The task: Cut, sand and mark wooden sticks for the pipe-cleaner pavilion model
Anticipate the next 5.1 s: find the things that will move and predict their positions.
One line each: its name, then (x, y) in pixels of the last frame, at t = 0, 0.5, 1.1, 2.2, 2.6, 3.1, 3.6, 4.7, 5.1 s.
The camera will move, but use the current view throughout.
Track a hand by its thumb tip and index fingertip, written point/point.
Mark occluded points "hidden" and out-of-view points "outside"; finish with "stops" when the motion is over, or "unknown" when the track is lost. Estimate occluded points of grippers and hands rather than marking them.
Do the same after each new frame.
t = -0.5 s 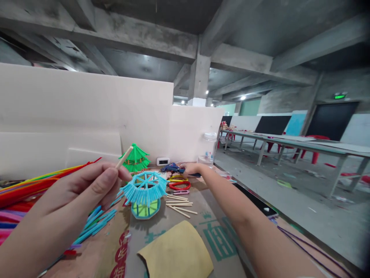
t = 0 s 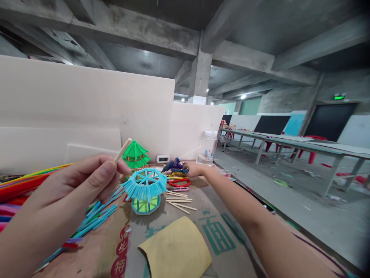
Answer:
long wooden stick: (119, 156) (131, 159) (137, 185) (156, 185) (156, 195) (162, 195) (161, 180) (166, 184) (152, 173)
blue-handled cutting pliers: hidden hidden (164, 190) (165, 184) (166, 191) (168, 192) (169, 180) (173, 184) (171, 181)
left hand: (119, 163)/(119, 175) (130, 165)/(138, 173) (164, 222)/(156, 171) (140, 194)/(152, 198) (139, 197)/(156, 205) (141, 199)/(153, 210) (143, 195)/(147, 155) (156, 198)/(159, 211) (153, 190)/(155, 203)

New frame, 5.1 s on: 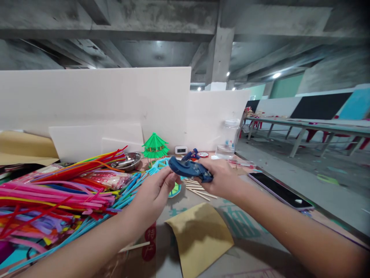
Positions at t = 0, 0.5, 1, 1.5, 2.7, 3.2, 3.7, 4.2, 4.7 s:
long wooden stick: (174, 159) (158, 148) (160, 186) (172, 170) (206, 192) (209, 191) (208, 183) (203, 191) (203, 191)
blue-handled cutting pliers: (191, 169) (214, 139) (218, 169) (223, 176) stops
left hand: (176, 174)/(178, 186) (158, 152)/(163, 159) (170, 163)/(175, 168) (178, 175)/(182, 181) (192, 252)/(190, 224) (191, 251)/(189, 226) (193, 247)/(190, 225) (191, 223)/(190, 221) (184, 214)/(185, 222)
right hand: (195, 176)/(195, 171) (208, 152)/(208, 145) (220, 178)/(223, 170) (214, 168)/(217, 163) (193, 203)/(201, 218) (193, 206)/(200, 218) (194, 192)/(201, 206) (195, 192)/(196, 205) (195, 191)/(197, 204)

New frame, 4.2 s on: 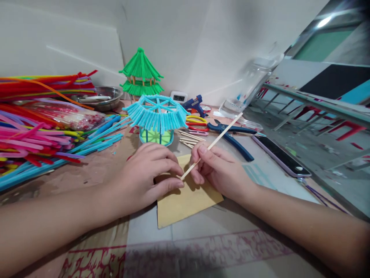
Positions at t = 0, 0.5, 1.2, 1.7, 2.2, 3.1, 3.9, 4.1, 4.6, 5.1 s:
long wooden stick: (212, 145) (212, 145) (211, 143) (217, 134) (210, 141) (208, 133) (211, 139) (208, 142) (208, 146) (211, 146)
left hand: (184, 183)/(181, 179) (176, 172)/(174, 180) (179, 175)/(174, 184) (178, 186)/(178, 170) (177, 190)/(178, 170) (174, 189)/(176, 170) (175, 189)/(176, 171) (174, 189)/(176, 170) (181, 189)/(179, 173) (181, 185)/(180, 184)
right hand: (198, 145)/(196, 163) (200, 144)/(197, 162) (204, 143)/(196, 157) (204, 139)/(200, 155) (195, 160)/(196, 170) (194, 153)/(194, 162) (210, 130)/(208, 142) (206, 135)/(207, 145) (206, 140)/(207, 151) (202, 148)/(198, 158)

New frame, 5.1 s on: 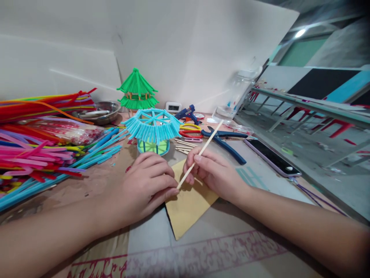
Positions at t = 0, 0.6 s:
long wooden stick: (201, 154) (237, 159)
left hand: (177, 191)/(176, 191) (173, 184)/(178, 185)
right hand: (193, 156)/(190, 165) (202, 155)/(192, 151)

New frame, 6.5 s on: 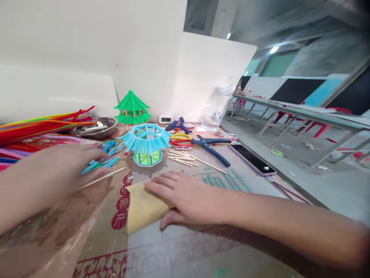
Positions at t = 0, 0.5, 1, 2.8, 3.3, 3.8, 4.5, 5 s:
yellow sandpaper sheet: (147, 205) (156, 192) (128, 198) (171, 161) (168, 184) (165, 205) (154, 204) (120, 184)
clear plastic triangle ruler: hidden (190, 187) (195, 195) (233, 131) (198, 163) (166, 181) (162, 173) (168, 176)
right hand: (161, 224)/(147, 184) (204, 196)/(187, 184) (204, 210)/(190, 197) (222, 129)/(221, 127) (189, 173)/(178, 166) (179, 173)/(167, 168) (181, 167)/(177, 165) (180, 169)/(175, 168)

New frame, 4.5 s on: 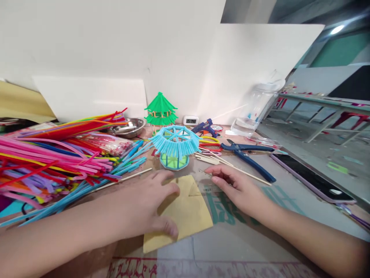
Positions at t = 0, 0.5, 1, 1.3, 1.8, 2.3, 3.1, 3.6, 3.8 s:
long wooden stick: (236, 168) (236, 168) (236, 168) (236, 168) (236, 168) (229, 163) (213, 178) (213, 179) (214, 189)
yellow sandpaper sheet: (178, 212) (148, 187) (124, 142) (111, 138) (116, 146) stops
clear plastic triangle ruler: (201, 185) (208, 190) (208, 190) (208, 190) (208, 190) (207, 199) (204, 206) (205, 207) (201, 208)
left hand: (178, 235)/(180, 192) (141, 184)/(160, 154) (122, 120)/(120, 123) (115, 124)/(112, 127) (124, 114)/(117, 119) (203, 230)/(202, 206) (193, 229)/(196, 227) (192, 227)/(195, 226) (195, 234)/(200, 227)
right hand: (211, 175)/(205, 172) (210, 177)/(202, 175) (207, 181)/(200, 179) (207, 183)/(198, 182) (211, 184)/(202, 180) (235, 168)/(235, 167) (218, 178)/(212, 180) (218, 180)/(215, 182) (218, 187)/(215, 191)

